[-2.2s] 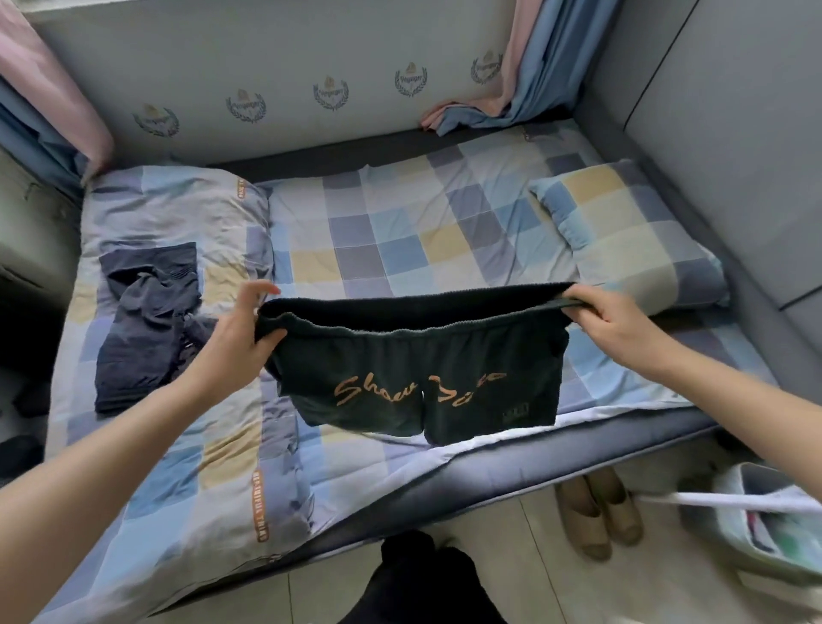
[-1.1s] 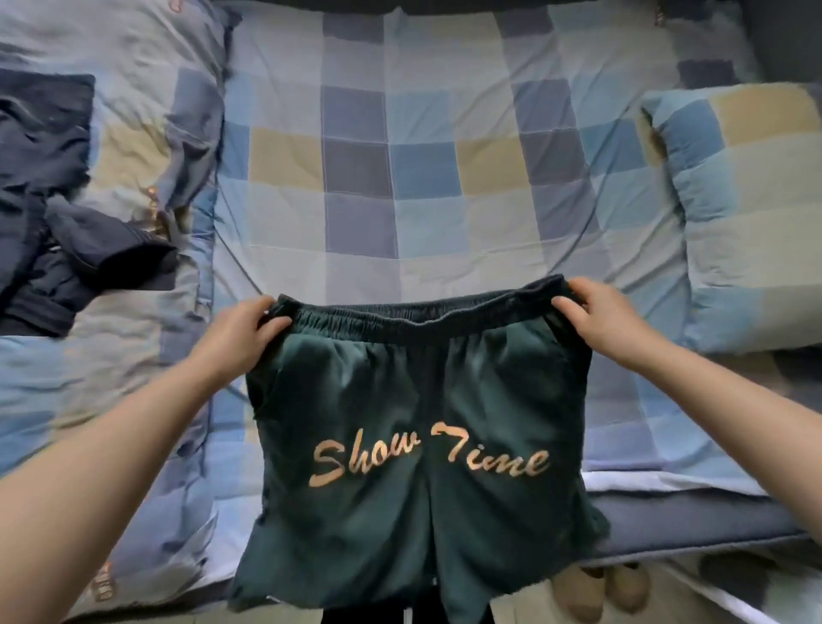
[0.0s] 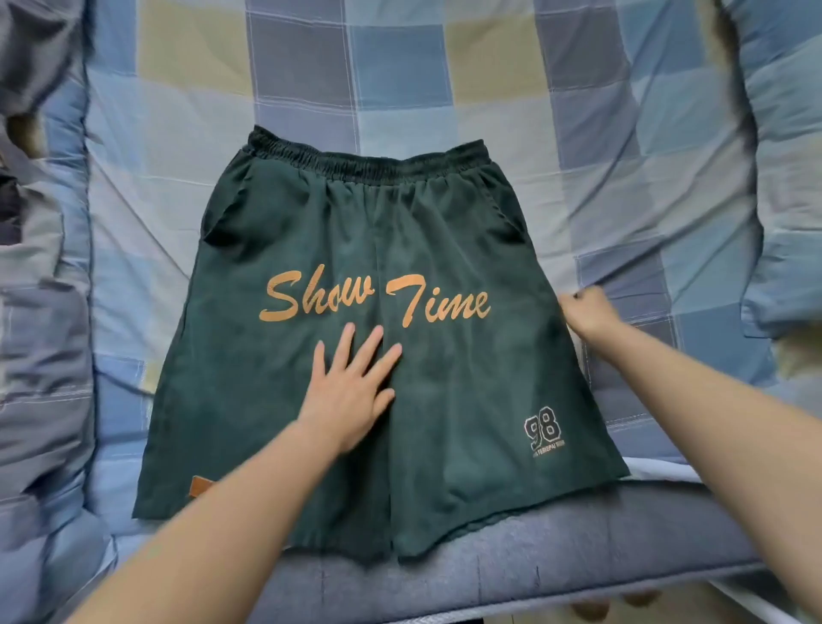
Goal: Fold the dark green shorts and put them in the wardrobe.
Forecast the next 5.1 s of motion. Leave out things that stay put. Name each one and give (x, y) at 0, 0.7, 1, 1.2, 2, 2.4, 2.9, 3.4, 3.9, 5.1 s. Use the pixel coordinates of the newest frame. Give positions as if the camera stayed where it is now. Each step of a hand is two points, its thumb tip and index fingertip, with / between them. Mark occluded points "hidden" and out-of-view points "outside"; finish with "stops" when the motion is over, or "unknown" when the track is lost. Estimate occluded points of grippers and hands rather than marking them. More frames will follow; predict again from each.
dark green shorts: (383, 341) (388, 341) (375, 337) (374, 334) (313, 358) (280, 356) (272, 358) (294, 344) (300, 355) (325, 359)
left hand: (392, 386)/(394, 340) (471, 428)/(461, 414) (522, 421)/(527, 424) (512, 430)/(523, 433) (255, 467)/(245, 486) (153, 479)/(145, 490) (135, 484)/(136, 487) (152, 478)/(126, 486) (167, 490)/(160, 491) (431, 527)/(434, 469)
right hand: (563, 295)/(565, 308) (591, 438)/(593, 416) (568, 435)/(554, 430) (555, 305)/(547, 306) (358, 138)/(363, 152) (236, 128)/(249, 152) (184, 168)/(195, 164) (371, 385)/(366, 398) (420, 379)/(409, 395) (439, 412)/(456, 406)

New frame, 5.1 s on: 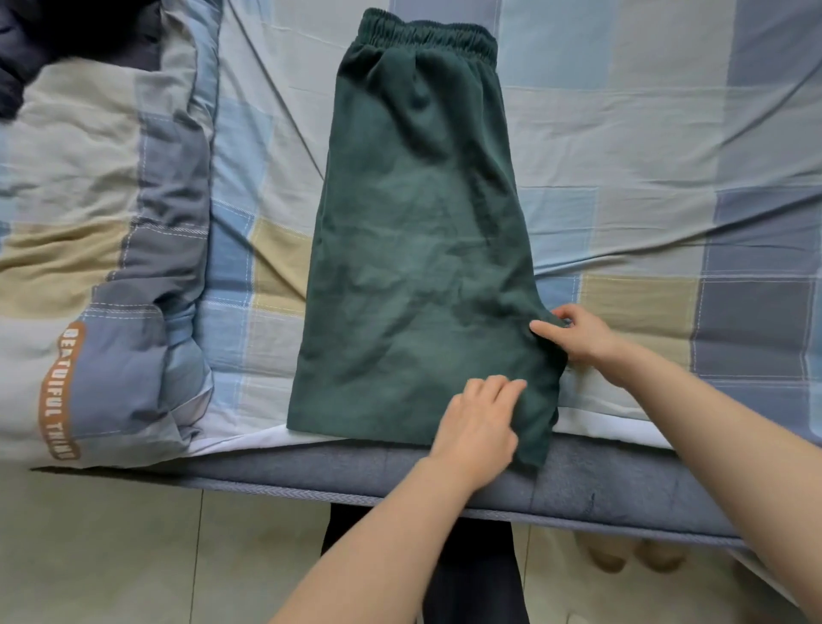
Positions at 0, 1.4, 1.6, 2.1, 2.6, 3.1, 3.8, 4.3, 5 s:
dark green shorts: (421, 251) (412, 243) (413, 243) (411, 241) (412, 242) (426, 179) (417, 253) (416, 241) (423, 323)
left hand: (507, 425)/(518, 375) (444, 422)/(442, 418) (484, 399)/(476, 412) (436, 408)/(431, 416) (299, 342)/(346, 340) (315, 235)/(316, 251) (287, 354)/(297, 314) (321, 300)/(364, 290) (320, 313)/(335, 317)
right hand: (530, 325)/(546, 325) (492, 411)/(496, 405) (478, 465)/(463, 439) (485, 352)/(444, 329) (486, 371)/(471, 366) (512, 263)/(500, 272) (538, 319)/(540, 294) (519, 297)/(467, 288) (517, 330)/(496, 324)

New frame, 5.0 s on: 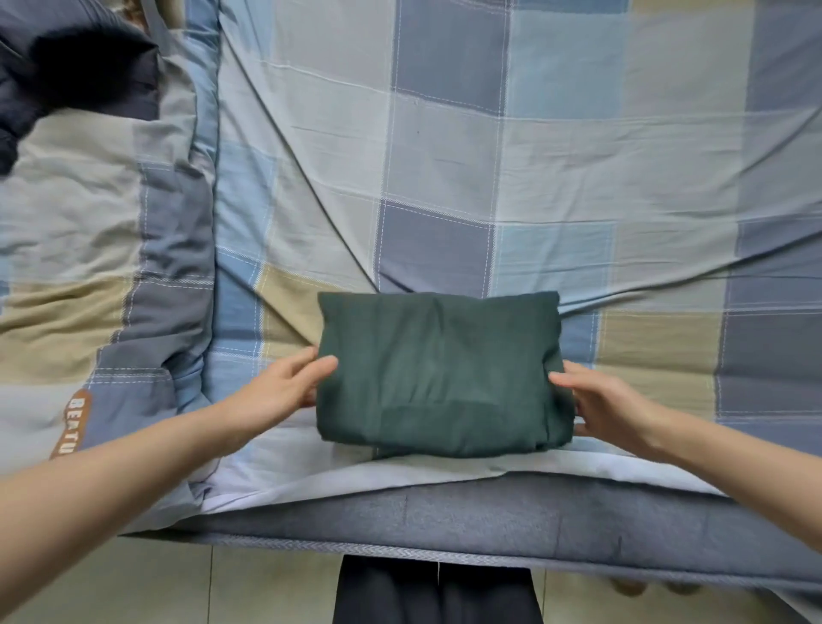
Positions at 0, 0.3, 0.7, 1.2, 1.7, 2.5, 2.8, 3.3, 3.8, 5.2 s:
dark green shorts: (441, 373) (438, 370) (435, 379) (452, 422) hidden hidden hidden hidden hidden hidden
left hand: (333, 367)/(348, 368) (340, 356)/(352, 354) (353, 370)/(353, 372) (352, 406)/(366, 442) unknown
right hand: (540, 384)/(516, 373) (540, 355)/(525, 362) (495, 384)/(541, 358) (543, 410)/(552, 400) unknown

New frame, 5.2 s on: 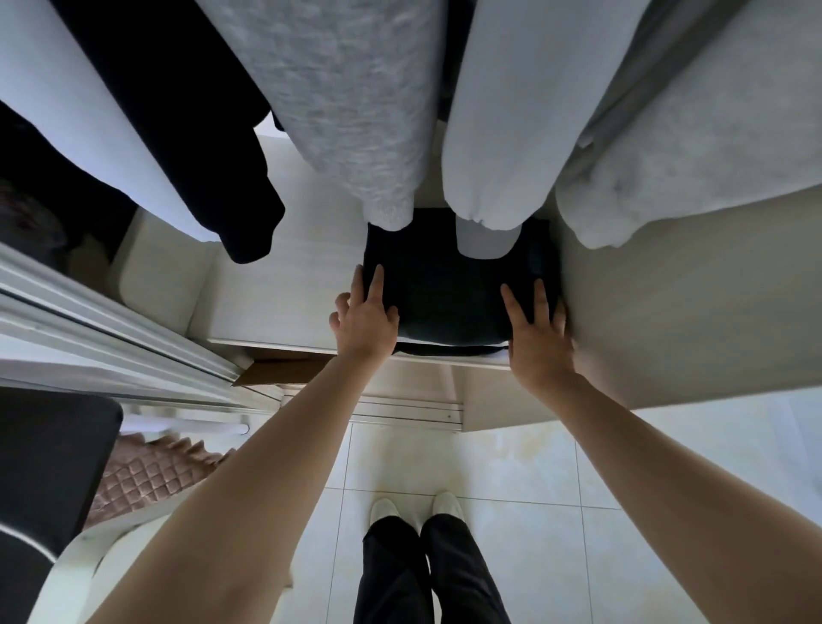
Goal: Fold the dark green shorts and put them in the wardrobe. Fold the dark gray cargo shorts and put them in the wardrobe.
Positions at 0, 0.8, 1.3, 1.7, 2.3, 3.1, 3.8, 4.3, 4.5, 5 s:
dark green shorts: (456, 283) (453, 301) (453, 301) hidden hidden hidden hidden hidden hidden hidden
left hand: (391, 304)/(376, 264) (353, 533)/(333, 493) outside outside outside outside outside outside outside unknown
right hand: (518, 343)/(511, 282) (454, 517)/(429, 447) outside outside unknown

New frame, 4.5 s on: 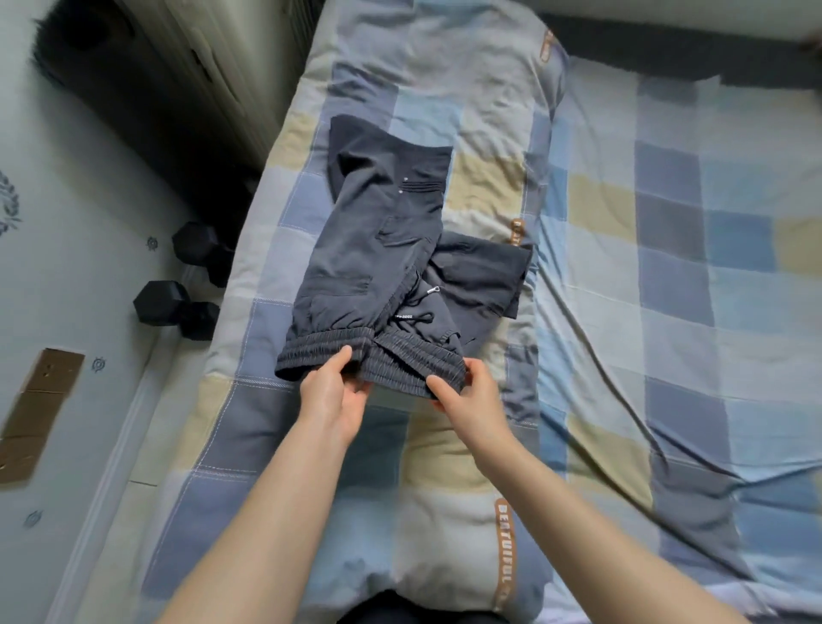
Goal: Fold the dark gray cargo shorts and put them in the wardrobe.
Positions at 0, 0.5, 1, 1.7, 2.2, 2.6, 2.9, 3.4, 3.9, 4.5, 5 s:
dark gray cargo shorts: (392, 264) outside hidden hidden hidden hidden hidden hidden hidden outside (818, 534)
left hand: (356, 353)/(355, 345) outside/(251, 580) unknown
right hand: (428, 376)/(445, 366) outside unknown

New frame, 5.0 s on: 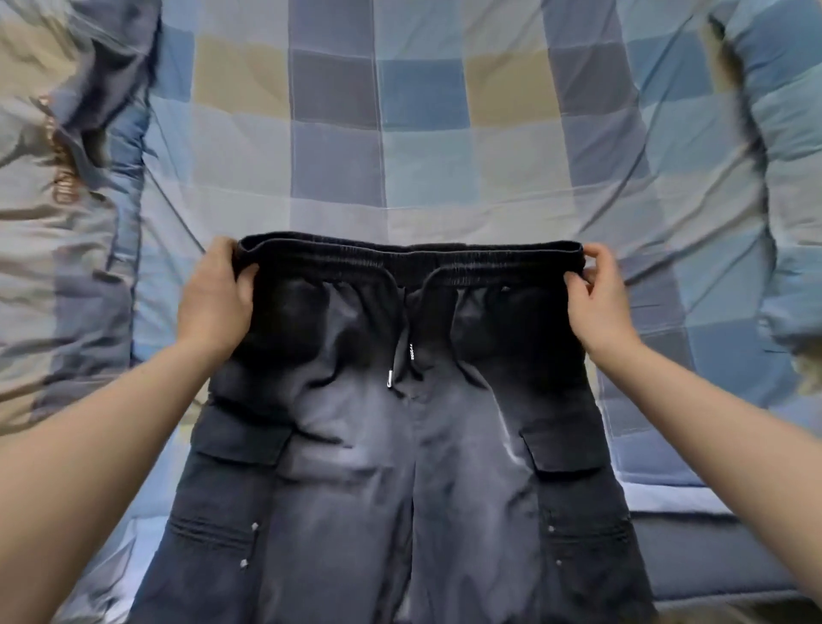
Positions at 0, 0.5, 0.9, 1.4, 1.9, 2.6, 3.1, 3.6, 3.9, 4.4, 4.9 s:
dark gray cargo shorts: (408, 431) (412, 296) (405, 304) (405, 305) (400, 328) (405, 320) (408, 327) (396, 328) (362, 337) (308, 347) (309, 347)
left hand: (247, 265)/(237, 259) (222, 69)/(191, 24) (313, 325)/(299, 293) (185, 428)/(169, 433) (172, 525)/(151, 476) (480, 525)/(470, 473) (589, 437)/(588, 431) (541, 472)/(533, 484) (416, 477)/(411, 494) (165, 470)/(154, 476) (157, 486)/(162, 489)
right hand: (573, 271)/(573, 251) (601, 88)/(610, 59) (486, 317)/(485, 296) (374, 452)/(393, 448) (410, 528)/(402, 535) (611, 435)/(606, 432) (640, 498)/(614, 491) (537, 245)/(541, 259) (479, 213)/(480, 212) (277, 188)/(280, 191) (212, 235)/(206, 232)

